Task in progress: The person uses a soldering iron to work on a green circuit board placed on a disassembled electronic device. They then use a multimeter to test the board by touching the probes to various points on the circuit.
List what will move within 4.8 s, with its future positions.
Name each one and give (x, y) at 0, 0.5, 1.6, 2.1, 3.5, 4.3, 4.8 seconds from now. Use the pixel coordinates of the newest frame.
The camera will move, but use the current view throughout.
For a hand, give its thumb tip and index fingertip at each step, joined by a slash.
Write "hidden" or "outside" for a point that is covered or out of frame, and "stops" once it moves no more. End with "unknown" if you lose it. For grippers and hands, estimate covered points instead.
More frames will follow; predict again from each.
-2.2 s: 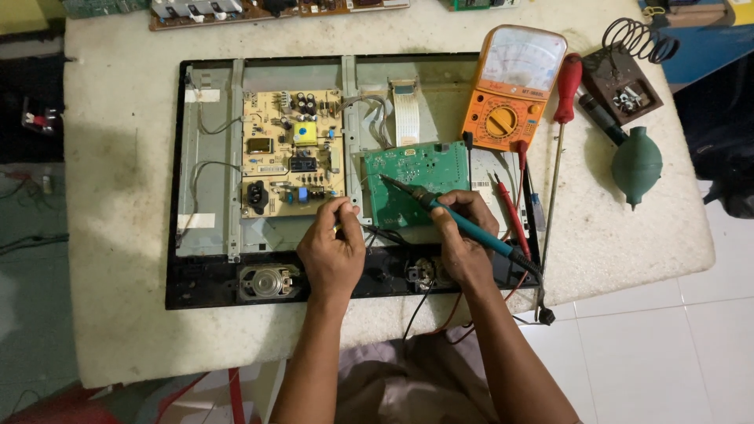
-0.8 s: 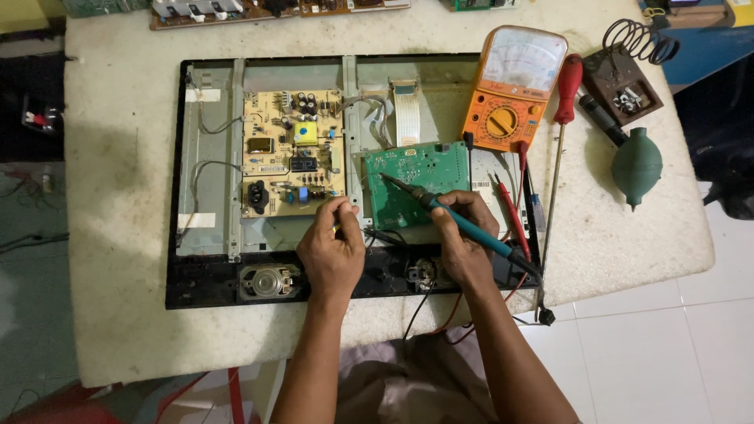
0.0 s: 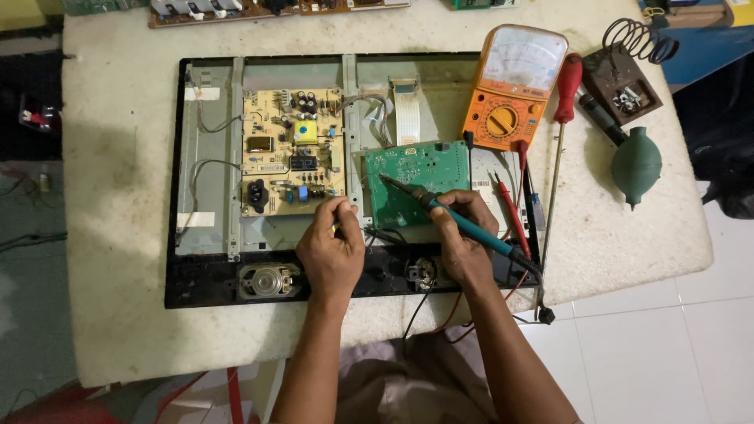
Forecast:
teal soldering iron: (462, 223) (461, 222) (460, 222) (460, 222) (460, 222) (593, 185) (584, 184)
yellow and blue solder wire spool: (336, 230) (335, 230) (333, 230) (333, 229) (332, 230) (334, 221) (345, 155)
left hand: (342, 204)/(348, 199) (340, 205)/(346, 200) (339, 205)/(345, 200) (338, 206)/(345, 201) (337, 205)/(343, 200) (345, 199)/(346, 191) (363, 127)/(363, 128)
right hand: (440, 206)/(442, 200) (439, 205)/(440, 199) (440, 207)/(441, 201) (440, 207)/(440, 201) (437, 206)/(439, 199) (578, 178)/(572, 164) (572, 169)/(576, 157)

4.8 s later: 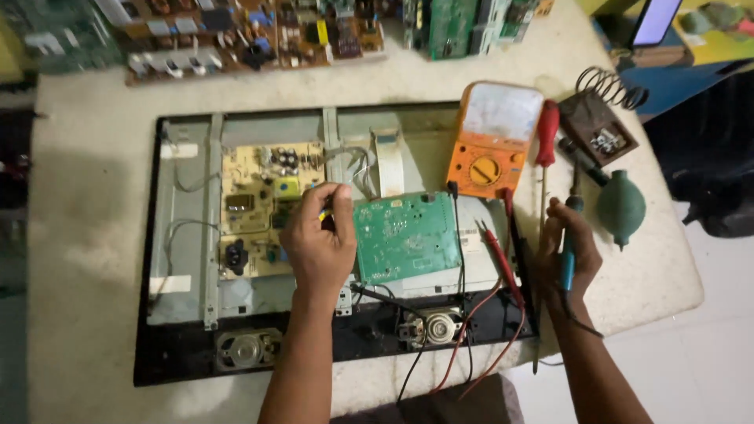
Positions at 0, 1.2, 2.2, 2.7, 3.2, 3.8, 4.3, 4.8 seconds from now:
teal soldering iron: (570, 233) (568, 234) (570, 235) (570, 236) (569, 236) (571, 235) (570, 234) (504, 247)
yellow and blue solder wire spool: (325, 219) (328, 220) (329, 220) (330, 219) (330, 219) (330, 219) (330, 220) (349, 232)
left hand: (343, 190)/(343, 190) (344, 194)/(348, 188) (344, 195)/(348, 188) (347, 196)/(350, 192) (346, 195)/(351, 191) (344, 195)/(348, 190) (345, 196)/(351, 192) (377, 215)/(382, 215)
right hand: (557, 218)/(559, 207) (556, 217)/(552, 208) (556, 218)/(555, 210) (559, 219)/(555, 211) (558, 219)/(555, 211) (558, 220)/(556, 211) (558, 219)/(556, 210) (444, 244)/(481, 213)

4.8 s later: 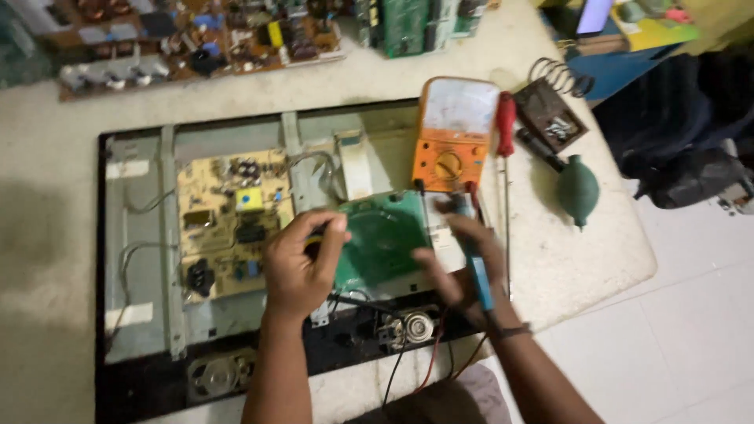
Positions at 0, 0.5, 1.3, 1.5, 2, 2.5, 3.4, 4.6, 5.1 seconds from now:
teal soldering iron: (469, 245) (447, 255) (446, 276) (436, 287) (433, 290) (459, 286) (430, 314) (427, 310) (425, 310)
yellow and blue solder wire spool: (312, 244) (326, 253) (321, 289) (311, 275) (325, 286) (320, 256) (316, 236) stops
left hand: (340, 223)/(345, 222) (355, 248)/(363, 241) (365, 295)/(365, 299) (355, 275)/(360, 272) (368, 278)/(379, 267) (351, 239)/(360, 239) (329, 222)/(335, 227) stops
right hand: (411, 246)/(444, 213) (425, 253)/(418, 243) (414, 270)/(420, 264) (397, 286)/(402, 283) (397, 282)/(404, 276) (422, 275)/(431, 268) (426, 316)/(426, 296) (420, 308)/(419, 289) (416, 307)/(416, 288)

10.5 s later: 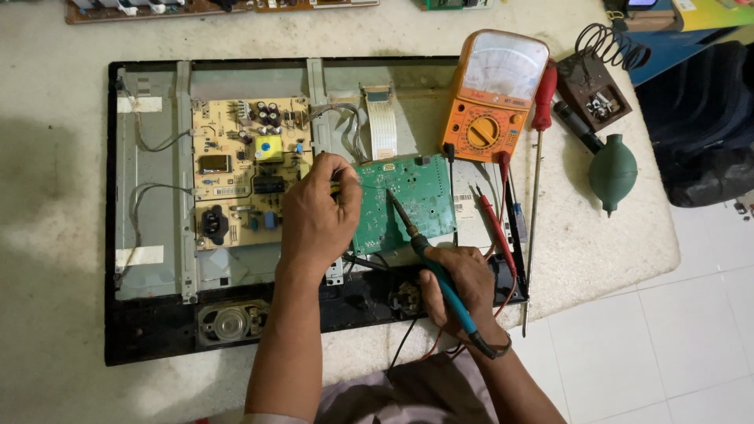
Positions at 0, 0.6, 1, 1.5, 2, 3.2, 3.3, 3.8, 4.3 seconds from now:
teal soldering iron: (437, 270) (437, 269) (437, 269) (440, 268) (681, 181) (655, 96) stops
yellow and blue solder wire spool: (335, 186) (335, 186) (335, 185) (335, 186) (333, 194) (344, 182) (347, 171) (344, 154) (335, 151)
red multimeter probe: (495, 223) (495, 223) (495, 223) (495, 223) (495, 223) (495, 223) (495, 223) (495, 223) (531, 223)
left hand: (349, 173)/(352, 178) (349, 173)/(352, 178) (350, 173)/(353, 178) (346, 173)/(353, 176) (350, 173)/(351, 172) (344, 163)/(346, 151) (349, 163)/(348, 145) (352, 165)/(336, 124) (342, 162)/(332, 140)
right hand: (423, 271)/(425, 247) (424, 270)/(425, 248) (424, 273)/(426, 249) (426, 271)/(430, 249) (661, 152)/(664, 153) (563, 220)/(588, 201) (549, 235)/(572, 213) (518, 246)/(524, 226) (521, 238)/(542, 221)

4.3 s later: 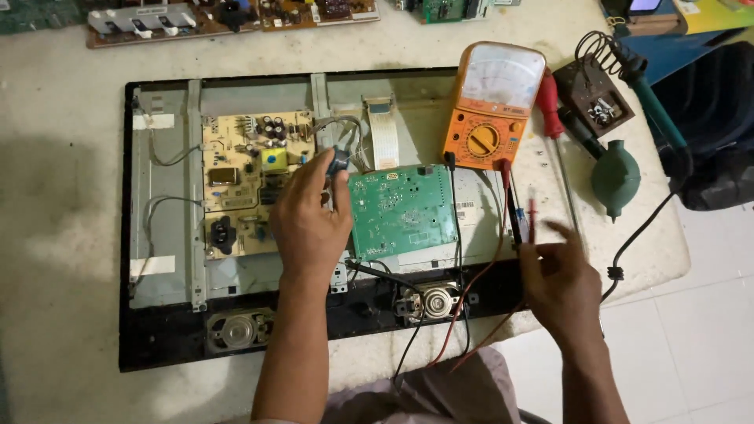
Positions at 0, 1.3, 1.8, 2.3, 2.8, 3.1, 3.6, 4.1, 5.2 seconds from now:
red multimeter probe: (531, 230) (491, 308) (529, 268) (496, 225) (494, 228) (491, 234) stops
black multimeter probe: (375, 272) (382, 272) (335, 254) (447, 342) stops
left hand: (342, 173)/(332, 152) (359, 280)/(381, 262) (342, 265)/(348, 280) (361, 212)/(340, 201) (365, 214)/(341, 177) (361, 226)/(348, 190) stops
right hand: (522, 245)/(543, 228) (472, 322)/(467, 321) (522, 297)/(514, 276) (479, 250)/(473, 231) (467, 229)/(479, 198) (458, 233)/(472, 198) (459, 228)/(470, 205) (469, 222)/(472, 200) (463, 224)/(471, 200)

